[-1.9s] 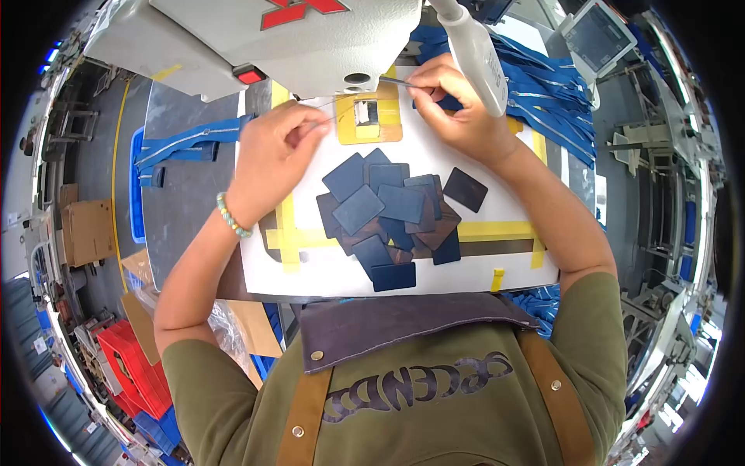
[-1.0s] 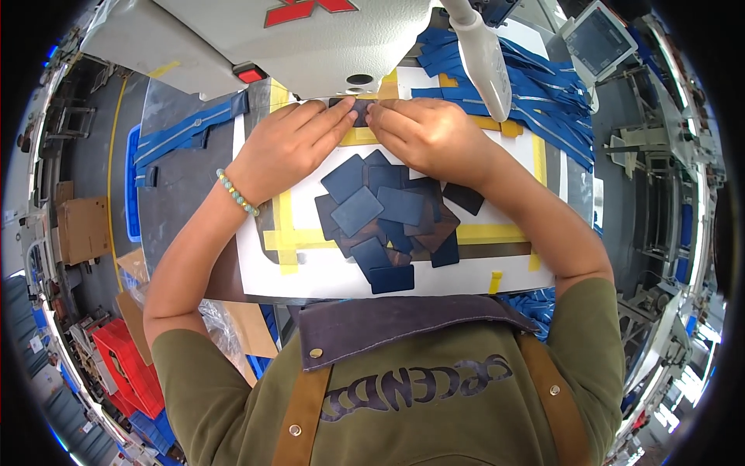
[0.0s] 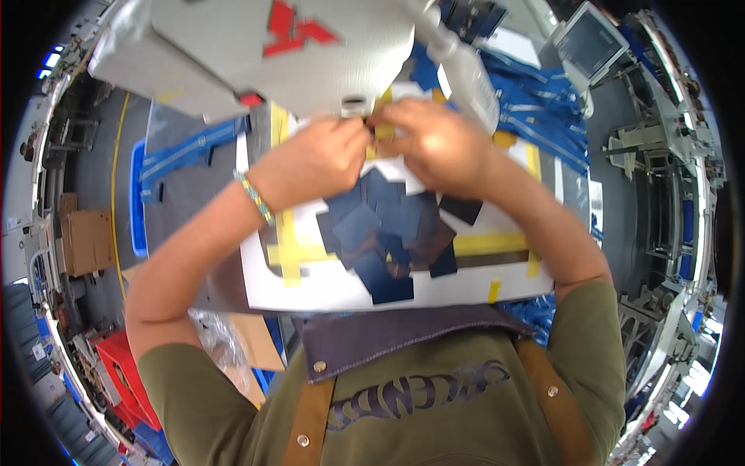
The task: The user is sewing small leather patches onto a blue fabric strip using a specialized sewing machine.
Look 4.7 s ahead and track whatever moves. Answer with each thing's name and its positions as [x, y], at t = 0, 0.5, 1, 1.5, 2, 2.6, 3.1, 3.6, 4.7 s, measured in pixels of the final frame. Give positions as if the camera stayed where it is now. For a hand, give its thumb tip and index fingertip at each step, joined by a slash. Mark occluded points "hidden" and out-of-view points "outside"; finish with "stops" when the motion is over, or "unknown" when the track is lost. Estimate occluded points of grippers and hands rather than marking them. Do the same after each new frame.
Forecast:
small dark leather patch: [363, 125] [350, 130] [356, 128] [356, 133] [358, 131] [357, 133] [359, 132] [355, 131] [347, 131]
blue zipper strip: hidden hidden hidden hidden hidden [508, 144] [484, 121] [486, 125] [450, 127]
left hand: [337, 161]/[346, 148] [356, 178]/[364, 148] [352, 179]/[358, 144] [343, 163]/[344, 151] [341, 157]/[348, 145] [345, 164]/[354, 145] [344, 163]/[349, 149] stops
right hand: [399, 159]/[377, 151] [402, 158]/[371, 149] [417, 142]/[387, 137] [422, 148]/[390, 143] [405, 156]/[364, 149] [422, 126]/[395, 116] [470, 112]/[472, 99] [457, 116]/[448, 99] [384, 121]/[382, 115]

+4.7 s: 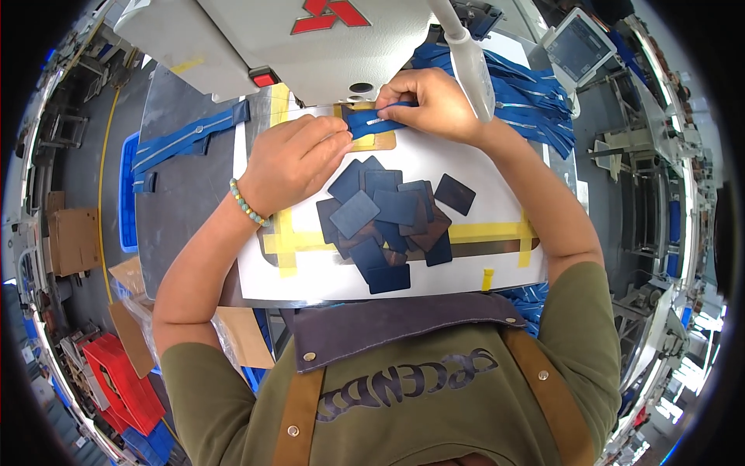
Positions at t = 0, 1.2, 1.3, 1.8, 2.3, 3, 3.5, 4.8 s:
small dark leather patch: [346, 118] [350, 118] [350, 118] [351, 119] [350, 120] [360, 122] stops
yellow hinged jig frame: hidden [386, 103] [367, 127] stops
left hand: [342, 147]/[345, 137] [352, 156]/[360, 130] [351, 156]/[359, 131] [352, 157]/[359, 131] [339, 153]/[342, 133] [345, 168]/[356, 132] [353, 163]/[358, 130] [342, 149]/[344, 129]
right hand: [381, 111]/[379, 105] [431, 82]/[408, 73] [424, 110]/[409, 106] [430, 132]/[412, 124] [416, 143]/[369, 127] [403, 146]/[371, 134] [401, 144]/[373, 133] [409, 147]/[379, 134]

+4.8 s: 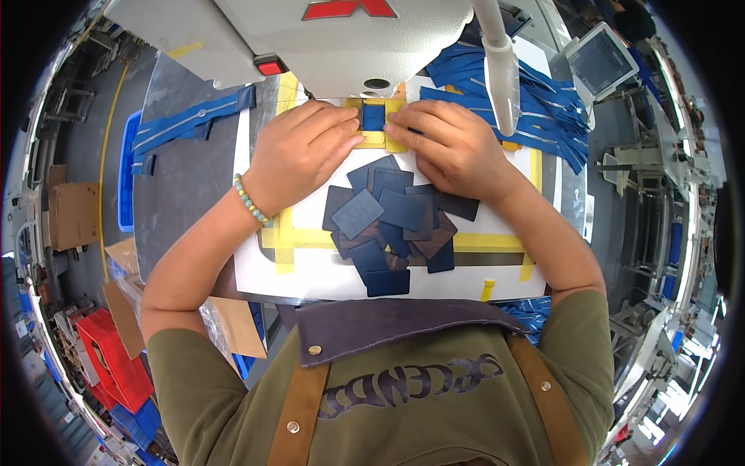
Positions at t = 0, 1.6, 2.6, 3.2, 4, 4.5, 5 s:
blue zipper strip: [471, 110] [501, 134] stops
left hand: [351, 144]/[354, 123] [346, 152]/[353, 118] [335, 146]/[336, 129] [354, 135]/[342, 129] [329, 131]/[339, 117] [284, 114]/[274, 108] [283, 141]/[291, 118]
right hand: [421, 147]/[391, 131] [418, 146]/[389, 127] [421, 140]/[409, 122] [399, 159]/[370, 131] stops

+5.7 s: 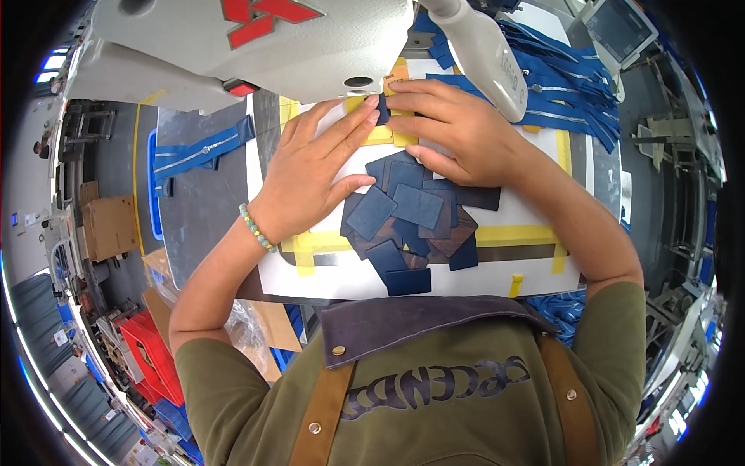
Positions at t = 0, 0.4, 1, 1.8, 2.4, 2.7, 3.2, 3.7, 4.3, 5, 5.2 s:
yellow hinged jig frame: [383, 119] [383, 119] [383, 117] [384, 102] [381, 117] stops
left hand: [365, 181]/[373, 116] [377, 177]/[381, 114] [361, 168]/[375, 123] [371, 154]/[375, 122] [369, 157]/[378, 121] [366, 154]/[374, 122] [374, 166]/[378, 120] [358, 161]/[372, 118] [345, 156]/[373, 129] [359, 161]/[380, 126] [357, 161]/[378, 127]
right hand: [419, 151]/[394, 126] [421, 146]/[393, 129] [419, 141]/[392, 124] [419, 122]/[408, 103] [425, 155]/[407, 134] [430, 151]/[410, 133] [428, 153]/[407, 135] [428, 152]/[409, 136] [428, 150]/[409, 139] [431, 149]/[404, 133] [429, 150]/[406, 134]

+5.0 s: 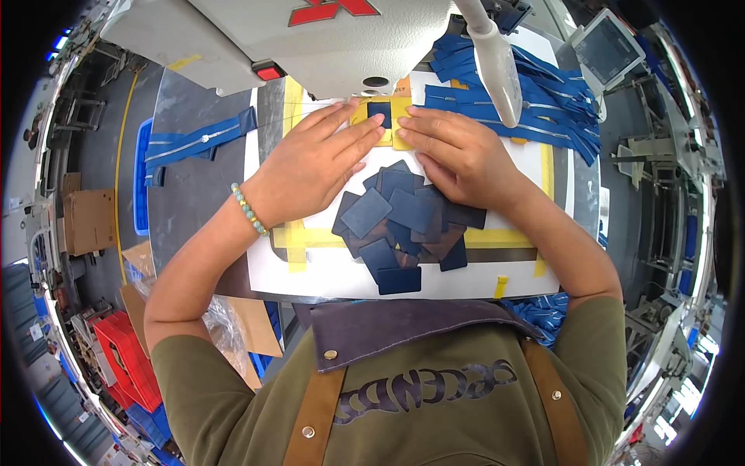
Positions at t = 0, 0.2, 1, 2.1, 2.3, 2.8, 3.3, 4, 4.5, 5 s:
small dark leather patch: [380, 113] [379, 114] [379, 113] [376, 116] [376, 116] [376, 116] [376, 116] [428, 114] [400, 85] [399, 85]
blue zipper strip: [474, 104] [474, 104] [474, 104] [474, 104] [474, 104] [474, 104] [479, 115] [502, 167] [498, 144] [499, 142]
pile of navy leather patches: [400, 220] [400, 220] [400, 220] [400, 220] [400, 220] [400, 220] [400, 220] [400, 220] [402, 192] [404, 197]
left hand: [356, 162]/[379, 130] [354, 162]/[377, 131] [361, 161]/[379, 128] [340, 147]/[356, 120] [324, 144]/[340, 124] [324, 111]/[313, 100] [325, 119]/[319, 113] [327, 196]/[325, 162] [424, 273]/[460, 251] [459, 266]/[482, 259]
right hand: [424, 155]/[401, 138] [423, 156]/[403, 139] [428, 153]/[405, 136] [426, 143]/[399, 123] [428, 142]/[402, 121] [435, 127]/[422, 103] [441, 118]/[425, 105] [458, 125]/[453, 117] [450, 97]/[443, 95] [450, 96]/[442, 93]

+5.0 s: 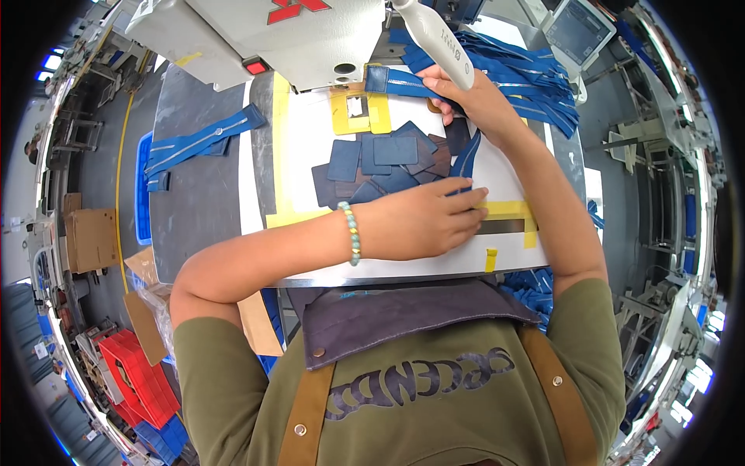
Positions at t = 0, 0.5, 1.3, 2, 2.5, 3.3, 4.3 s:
small dark leather patch: [376, 79] [355, 150] [269, 114] [270, 117] [270, 117] [258, 120] [257, 127]
blue zipper strip: [471, 119] [419, 189] [208, 133] [197, 141] [197, 141] [186, 146] [182, 131]
pile of navy leather patches: [382, 167] [382, 167] [382, 167] [391, 189] [395, 179] [373, 197] [407, 195]
left hand: [446, 240]/[469, 232] [337, 131]/[376, 131] [180, 138]/[172, 122] [408, 240]/[411, 140] [403, 223]/[408, 133] [243, 117]/[230, 98] [404, 186]/[407, 156]
right hand: [421, 83]/[416, 83] [390, 209]/[358, 172] [466, 224]/[454, 167] [405, 228]/[385, 155] [408, 218]/[389, 161] [393, 210]/[369, 172] [422, 185]/[414, 156]

